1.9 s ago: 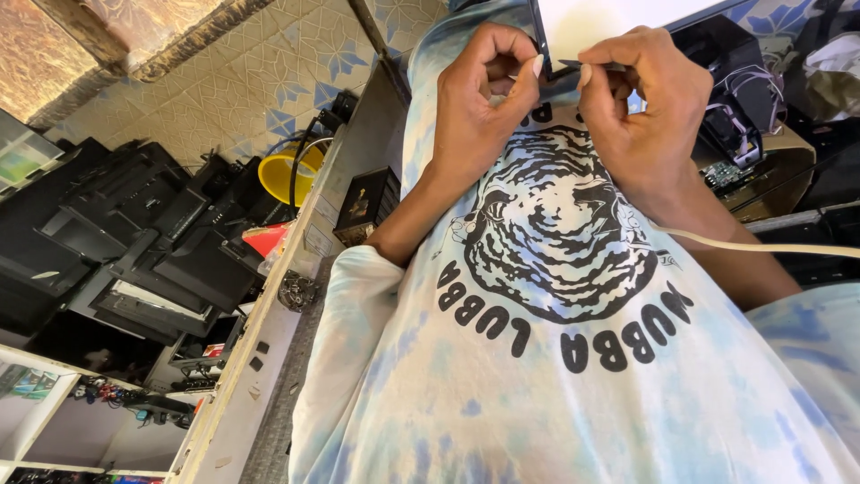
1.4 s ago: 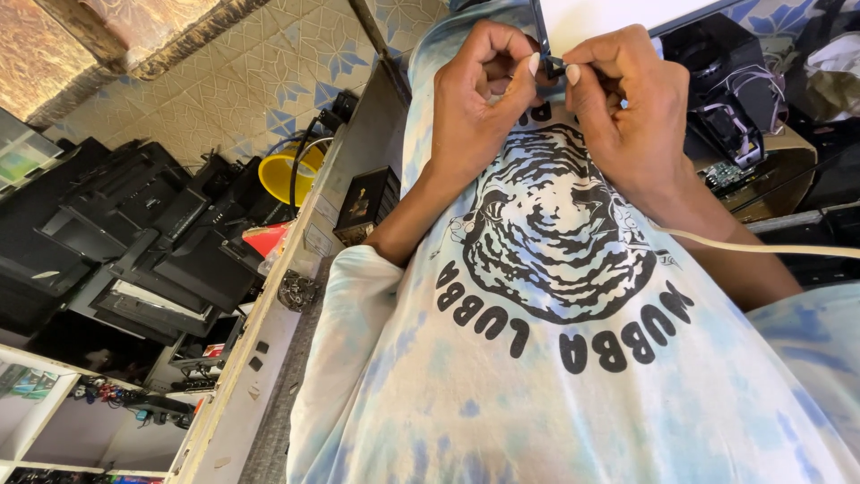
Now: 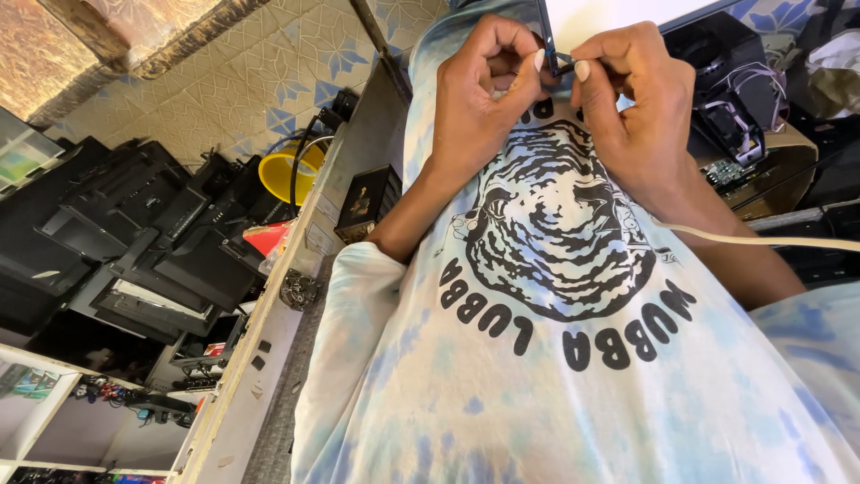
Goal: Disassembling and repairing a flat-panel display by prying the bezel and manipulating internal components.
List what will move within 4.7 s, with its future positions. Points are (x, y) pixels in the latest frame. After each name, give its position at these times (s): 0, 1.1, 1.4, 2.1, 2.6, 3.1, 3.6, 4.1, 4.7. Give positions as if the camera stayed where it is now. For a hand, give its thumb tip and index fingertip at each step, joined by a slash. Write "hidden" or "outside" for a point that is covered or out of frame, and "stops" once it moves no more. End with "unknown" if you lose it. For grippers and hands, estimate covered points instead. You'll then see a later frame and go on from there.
small metal prying blade: (566, 58) (562, 53) (563, 57) (607, 61) (641, 80) hidden hidden hidden hidden
left hand: (542, 60)/(534, 63) (538, 59)/(531, 66) (539, 61)/(532, 66) (525, 71)/(532, 62) (523, 75)/(526, 81) (544, 50)/(515, 63) outside/(468, 8) unknown
right hand: (586, 58)/(582, 53) (580, 54)/(580, 49) (581, 55)/(579, 51) (632, 56)/(625, 56) (636, 96)/(640, 75) (617, 120)/(602, 134) (542, 150)/(543, 158) (514, 181)/(509, 181) (633, 191)/(633, 196)

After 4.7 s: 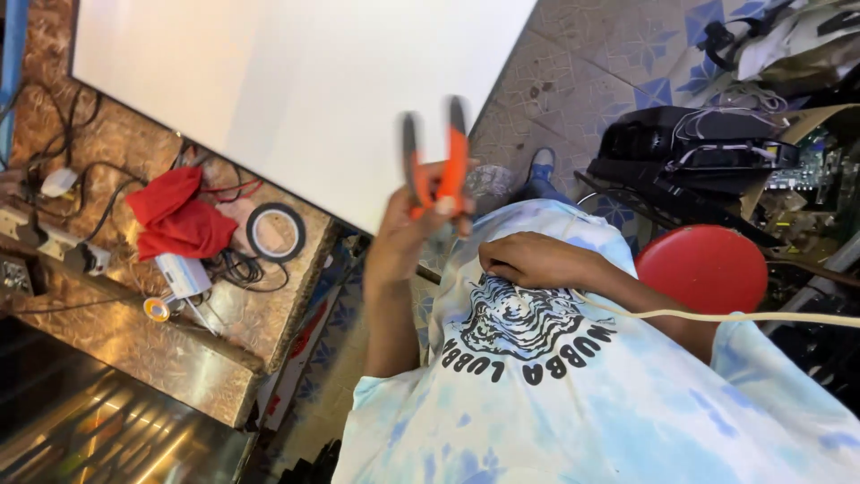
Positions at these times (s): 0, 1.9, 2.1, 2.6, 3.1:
left hand: (451, 204)/(462, 174) (421, 288)/(433, 267) (405, 284)/(416, 270) (394, 272)/(410, 264) (403, 276)/(412, 272)
right hand: (493, 271)/(497, 273) (561, 367)/(556, 363) (435, 314)/(432, 310) (406, 250)/(407, 247) (386, 243)/(393, 244)

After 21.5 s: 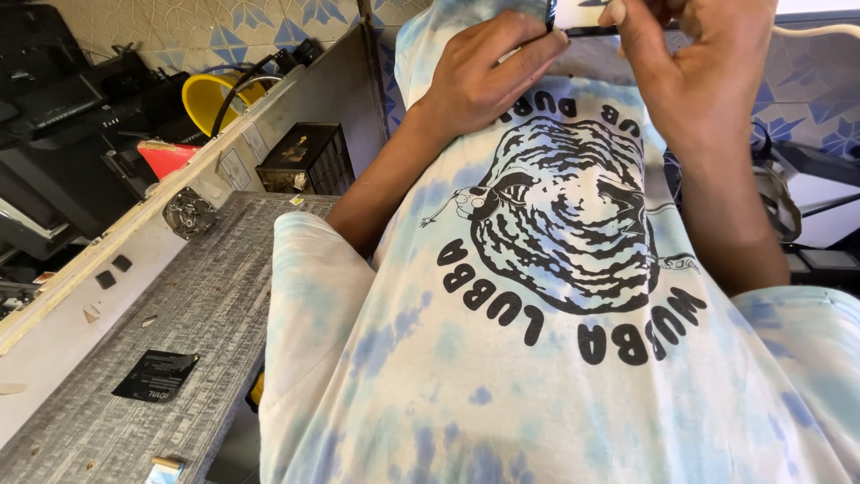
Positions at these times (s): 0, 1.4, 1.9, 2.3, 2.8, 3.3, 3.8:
small metal prying blade: (594, 4) (578, 36) (582, 34) (584, 33) (583, 36) (583, 40) (578, 42)
left hand: (553, 40)/(558, 31) (562, 62)/(562, 49) (562, 45)/(559, 73) (572, 40)/(560, 72) (574, 46)/(555, 76) (571, 55)/(559, 77) (569, 53)/(561, 76)
right hand: outside/(609, 14) (607, 29)/(594, 30) (603, 31)/(596, 26) (613, 26)/(600, 24) (613, 33)/(597, 33) stops

